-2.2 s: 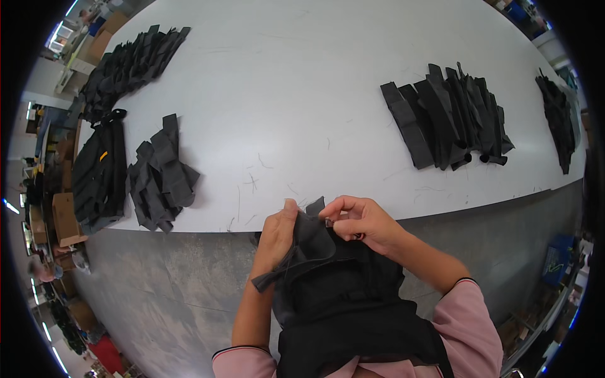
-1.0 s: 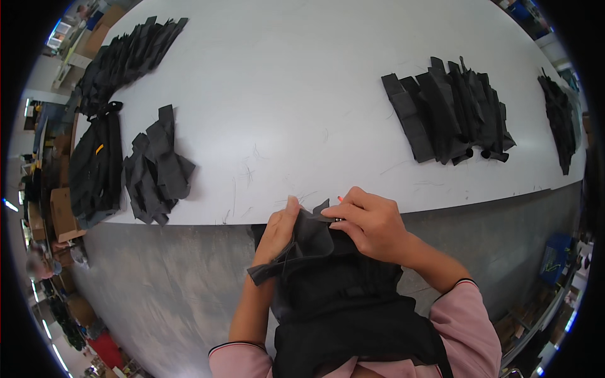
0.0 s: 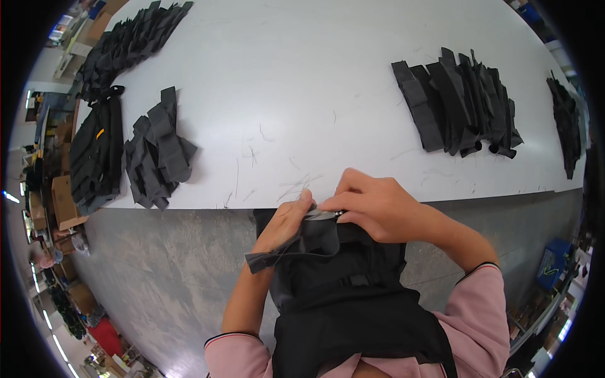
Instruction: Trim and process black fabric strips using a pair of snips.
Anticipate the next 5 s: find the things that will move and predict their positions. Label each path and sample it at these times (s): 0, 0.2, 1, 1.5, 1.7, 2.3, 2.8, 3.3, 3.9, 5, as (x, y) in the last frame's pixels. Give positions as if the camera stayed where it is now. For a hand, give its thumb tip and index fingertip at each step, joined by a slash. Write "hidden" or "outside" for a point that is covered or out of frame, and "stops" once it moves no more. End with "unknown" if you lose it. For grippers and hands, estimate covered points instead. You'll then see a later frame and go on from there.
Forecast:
dark gray sewn fabric strip: (310, 238) (312, 220) (316, 196) (313, 187) (312, 188) (317, 190) (310, 185) (285, 169) hidden (277, 174)
black thread snips with orange cord: (336, 215) (341, 209) (348, 221) (345, 214) (345, 213) (344, 214) (341, 212) (327, 215) (324, 225) (313, 214)
left hand: (306, 186)/(317, 220) (301, 188)/(306, 201) (321, 225)/(322, 202) (316, 217)/(299, 182) (313, 219)/(299, 184) (315, 223)/(306, 186) (314, 218)/(300, 183) (279, 176)/(296, 159) unknown
right hand: (346, 222)/(330, 215) (344, 220)/(329, 198) (337, 212)/(341, 206) (350, 221)/(346, 207) (350, 219)/(343, 204) (352, 220)/(347, 208) (346, 219)/(339, 206) (318, 223)/(323, 204) (328, 229)/(324, 217) (312, 219)/(308, 204)

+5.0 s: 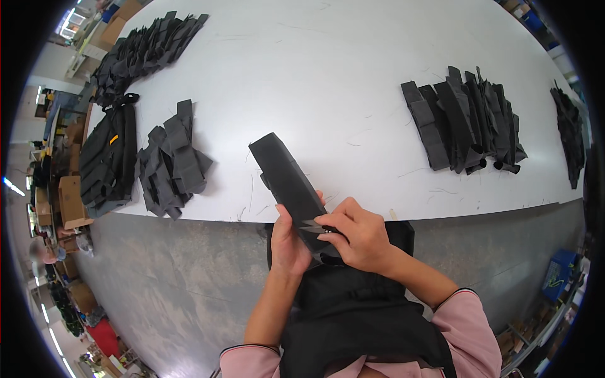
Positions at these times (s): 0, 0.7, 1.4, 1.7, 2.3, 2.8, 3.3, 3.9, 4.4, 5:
dark gray sewn fabric strip: (291, 191) (303, 194) (303, 202) (308, 204) (300, 208) (294, 212) (295, 212) (309, 215) (315, 217) (316, 226)
black thread snips with orange cord: (325, 230) (329, 229) (351, 223) (354, 228) (341, 227) (317, 246) (317, 247) (347, 239) (354, 213) (355, 209)
left hand: (271, 205)/(306, 189) (283, 204)/(303, 190) (286, 204)/(298, 192) (288, 204)/(302, 198) (288, 206)/(293, 192) (298, 206)/(314, 205) (300, 205)/(318, 207) (283, 206)/(313, 193) (291, 208)/(316, 200) (291, 212)/(318, 205)
right hand: (324, 234)/(321, 220) (330, 236)/(329, 224) (348, 228)/(346, 216) (352, 231)/(350, 220) (337, 235)/(336, 222) (318, 249)/(313, 237) (318, 248)/(311, 239) (325, 248)/(326, 235) (353, 219)/(352, 201) (354, 211)/(353, 199)

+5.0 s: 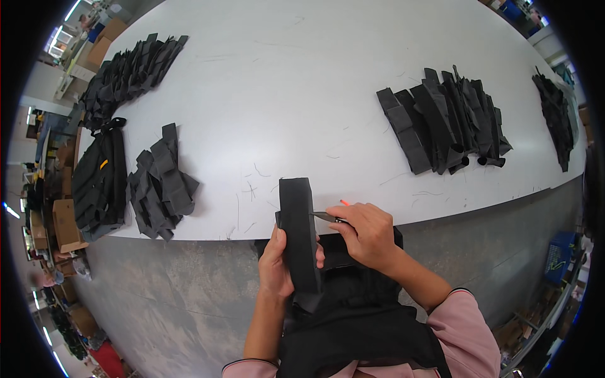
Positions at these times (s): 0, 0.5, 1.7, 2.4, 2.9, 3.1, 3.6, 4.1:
dark gray sewn fabric strip: (301, 240) (304, 239) (309, 246) (312, 254) (309, 252) (299, 228) (300, 222) (309, 246)
black thread snips with orange cord: (337, 220) (340, 225) (321, 227) (339, 213) (334, 210) (341, 209) (346, 206) (325, 194)
left hand: (275, 228)/(301, 220) (277, 227)/(303, 218) (290, 233)/(310, 221) (294, 229)/(313, 206) (305, 232)/(310, 207) (312, 232)/(305, 208) (313, 232)/(302, 210) (309, 242)/(308, 223)
right hand: (336, 223)/(333, 211) (339, 227)/(339, 214) (328, 233)/(320, 217) (331, 214)/(334, 199) (331, 213)/(328, 203) (335, 219)/(334, 205) (335, 210)/(340, 200) (311, 202)/(314, 203)

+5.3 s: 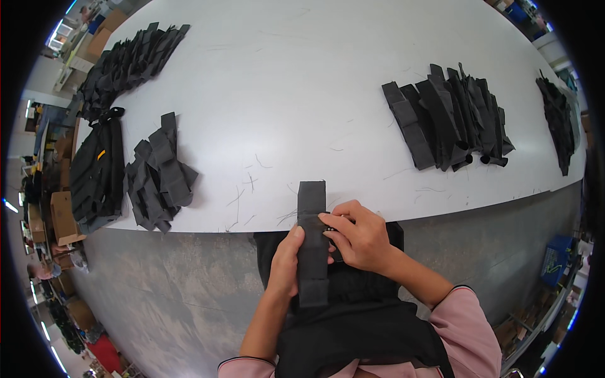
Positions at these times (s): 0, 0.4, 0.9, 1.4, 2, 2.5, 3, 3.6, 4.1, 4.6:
dark gray sewn fabric strip: (313, 244) (315, 246) (320, 241) (320, 244) (317, 233) (314, 230) (311, 219) stops
black thread snips with orange cord: (329, 228) (328, 228) (342, 224) (340, 225) (337, 236) (332, 224) (339, 201) (345, 209) (342, 209) (330, 210)
left hand: (297, 227)/(321, 226) (300, 229)/(321, 227) (307, 224)/(324, 217) (307, 227)/(328, 224) (305, 222)/(321, 217) (309, 218)/(318, 220) (317, 225)/(315, 211) (317, 233)/(312, 211) stops
right hand: (332, 229)/(325, 216) (331, 230)/(323, 216) (325, 229)/(328, 214) (345, 226)/(339, 214) (330, 229)/(328, 214) (322, 228)/(322, 212) (328, 205)/(323, 195) (342, 213)/(342, 199) (341, 213)/(341, 199) (332, 212)/(327, 199)

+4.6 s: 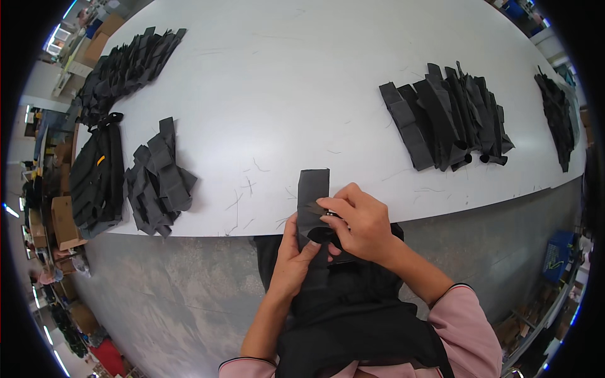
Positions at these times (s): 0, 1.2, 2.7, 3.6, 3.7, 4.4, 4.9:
dark gray sewn fabric strip: (313, 225) (312, 226) (297, 216) (296, 219) (298, 219) (310, 237) (301, 224)
black thread snips with orange cord: (330, 213) (325, 216) (322, 229) (331, 232) (327, 230) (320, 240) (324, 223)
left hand: (322, 237)/(313, 211) (318, 237)/(311, 210) (294, 220)/(301, 206) (296, 223)/(301, 211) (296, 223)/(301, 212) (315, 245)/(317, 236) (306, 231)/(310, 224)
right hand: (333, 215)/(327, 202) (327, 215)/(320, 204) (325, 233)/(320, 221) (330, 235)/(327, 222) (329, 234)/(324, 222) (327, 242)/(317, 232) (325, 229)/(318, 219)

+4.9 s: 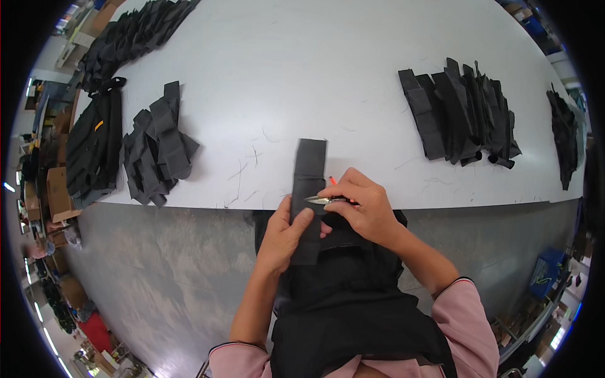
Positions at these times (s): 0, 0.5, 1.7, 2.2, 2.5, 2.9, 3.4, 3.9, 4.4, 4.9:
dark gray sewn fabric strip: (307, 200) (284, 183) (280, 186) (275, 182) (277, 176) (283, 174) (288, 179) (294, 178) stops
black thread snips with orange cord: (333, 200) (339, 234) (336, 228) (340, 231) (333, 233) (325, 234) (343, 234) (328, 260) (342, 219) (339, 220)
left hand: (312, 208)/(316, 202) (276, 176)/(287, 173) (258, 174)/(280, 164) (260, 176)/(280, 167) (261, 173)/(275, 164) (270, 173)/(286, 167) (277, 174)/(295, 170) (282, 167)/(292, 163) (281, 169)/(292, 170) (288, 174)/(295, 170)
right hand: (333, 208)/(327, 196) (340, 236)/(335, 223) (330, 236)/(328, 221) (336, 234)/(335, 220) (336, 236)/(332, 224) (329, 241)/(324, 228) (336, 238)/(331, 227) (332, 248)/(319, 245) (343, 224)/(341, 209) (344, 227)/(339, 215)

